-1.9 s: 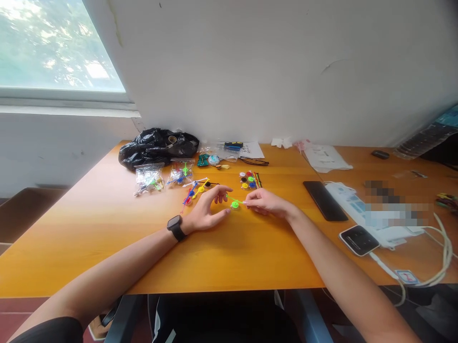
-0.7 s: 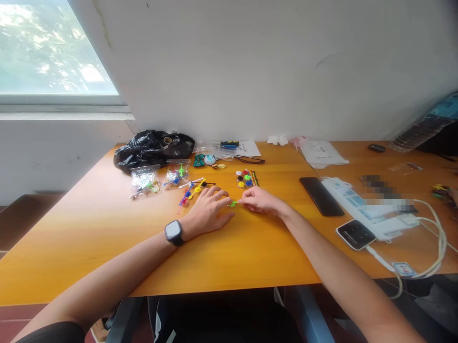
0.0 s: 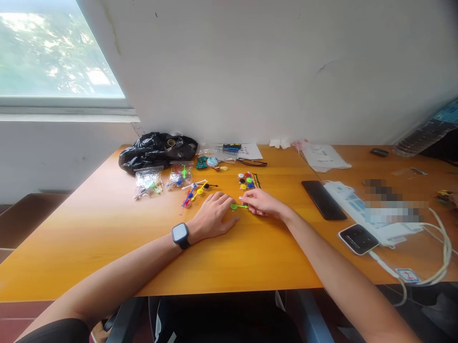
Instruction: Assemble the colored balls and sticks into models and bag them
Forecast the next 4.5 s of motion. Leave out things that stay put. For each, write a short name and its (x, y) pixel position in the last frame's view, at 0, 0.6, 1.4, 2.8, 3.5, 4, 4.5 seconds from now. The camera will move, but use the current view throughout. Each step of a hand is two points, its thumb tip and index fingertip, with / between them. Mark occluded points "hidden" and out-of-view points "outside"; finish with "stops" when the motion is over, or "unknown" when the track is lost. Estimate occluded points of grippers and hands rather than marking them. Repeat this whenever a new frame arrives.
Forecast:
green ball-and-stick model: (234, 207) (232, 211) hidden (208, 201) stops
clear plastic bag: hidden hidden hidden (172, 122) (184, 128) (204, 148) (216, 157)
left hand: (238, 218)/(237, 208) (232, 210)/(232, 209) (224, 201)/(226, 189) (169, 122)/(168, 117) (181, 125)/(180, 122) (212, 151)/(211, 140) (222, 159)/(225, 153)

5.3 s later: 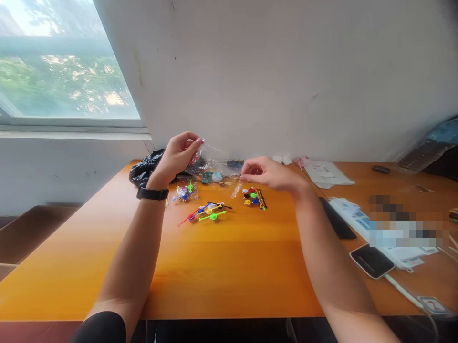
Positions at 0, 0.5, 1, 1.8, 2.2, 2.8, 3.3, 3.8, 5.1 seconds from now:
clear plastic bag: (218, 165) (222, 166) (225, 162) (226, 160) (232, 162) (234, 171) (229, 166) (221, 161) (206, 155)
left hand: (207, 142)/(203, 148) (202, 137)/(203, 137) (209, 137)/(207, 139) (211, 138)/(211, 139) (238, 175)/(235, 138) (231, 186)/(240, 150) (225, 182)/(230, 153) (213, 175)/(216, 149) (205, 169)/(203, 147)
right hand: (239, 181)/(246, 182) (248, 180)/(255, 183) (247, 166)/(246, 168) (237, 163)/(242, 139) (238, 162)/(242, 147) (240, 167)/(241, 151) (238, 171)/(237, 154) (244, 156)/(244, 160) unknown

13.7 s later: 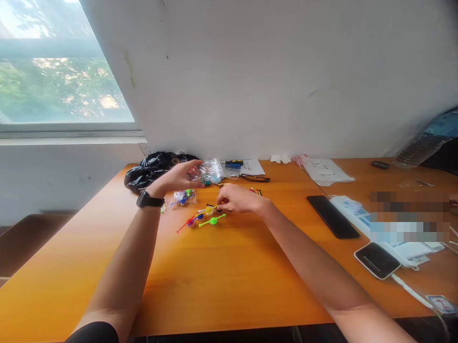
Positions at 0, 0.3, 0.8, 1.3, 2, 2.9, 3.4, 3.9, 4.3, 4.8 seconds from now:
clear plastic bag: (210, 171) (212, 170) (218, 168) (218, 168) (219, 168) (219, 169) (219, 173) (222, 160) (219, 163) (219, 167)
yellow ball-and-stick model: (209, 211) (222, 177) (234, 163) (237, 161) (231, 164) (224, 170) (223, 175) (223, 180) (222, 184) (222, 186)
left hand: (203, 185)/(205, 164) (206, 182)/(206, 165) (211, 182)/(212, 163) (213, 181)/(213, 161) (217, 183)/(217, 164) (224, 185)/(221, 156) (230, 187)/(227, 160) (223, 161)/(220, 153) (225, 176)/(223, 160) (217, 187)/(221, 171)
right hand: (218, 210)/(224, 212) (233, 176)/(233, 181) (245, 165)/(244, 171) (247, 162)/(245, 170) (243, 164)/(239, 170) (236, 167)/(231, 170) (229, 179)/(223, 186) (229, 181)/(225, 177) (232, 172)/(232, 177) (236, 158)/(234, 159)

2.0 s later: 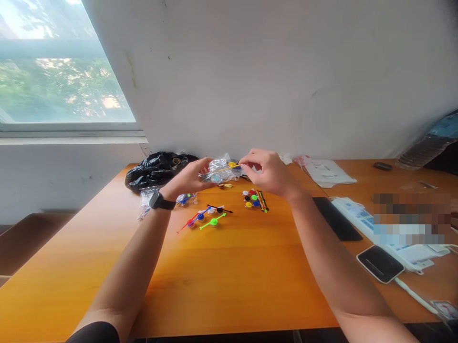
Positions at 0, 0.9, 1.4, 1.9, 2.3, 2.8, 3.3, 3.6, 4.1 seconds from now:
clear plastic bag: (220, 169) (220, 170) (220, 174) (223, 160) (220, 164) (220, 167) (217, 179) (216, 182) (218, 182)
yellow ball-and-stick model: (233, 165) (225, 171) (224, 176) (224, 181) (223, 185) (223, 187) (219, 192) (216, 196) (219, 197)
left hand: (218, 184)/(218, 165) (225, 186)/(222, 157) (231, 188)/(228, 161) (224, 162)/(221, 154) (227, 177)/(224, 160) (218, 188)/(222, 172) (212, 197)/(221, 182) (211, 193)/(218, 185) (211, 180)/(209, 189)
right hand: (244, 165)/(240, 171) (237, 168)/(232, 171) (230, 180)/(224, 187) (230, 182)/(226, 178) (234, 173)/(233, 178) (238, 159)/(235, 160) (231, 172)/(227, 175) (229, 174)/(230, 181) (230, 185)/(227, 178)

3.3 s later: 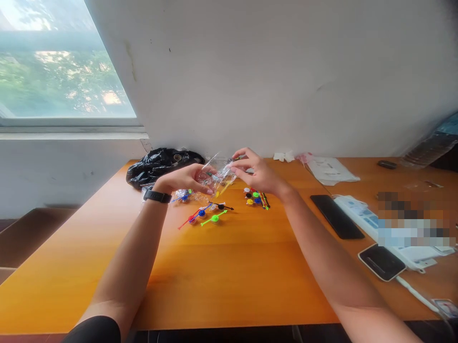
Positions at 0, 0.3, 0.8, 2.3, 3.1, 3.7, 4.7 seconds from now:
clear plastic bag: (218, 175) (218, 178) (220, 179) (220, 182) (224, 187) (223, 183) (222, 182)
yellow ball-and-stick model: (220, 189) (218, 193) (221, 194) (221, 195) (229, 201) (229, 197) (222, 194)
left hand: (214, 194)/(223, 179) (213, 189)/(219, 182) (213, 176)/(210, 185) (212, 178)/(217, 183) (229, 173)/(228, 171) (218, 170)/(217, 175) (224, 166)/(217, 172)
right hand: (233, 168)/(229, 172) (231, 171)/(232, 178) (232, 182)/(229, 174) (231, 166)/(231, 173) (232, 172)/(228, 167) (236, 168)/(233, 162) (234, 172)/(225, 164)

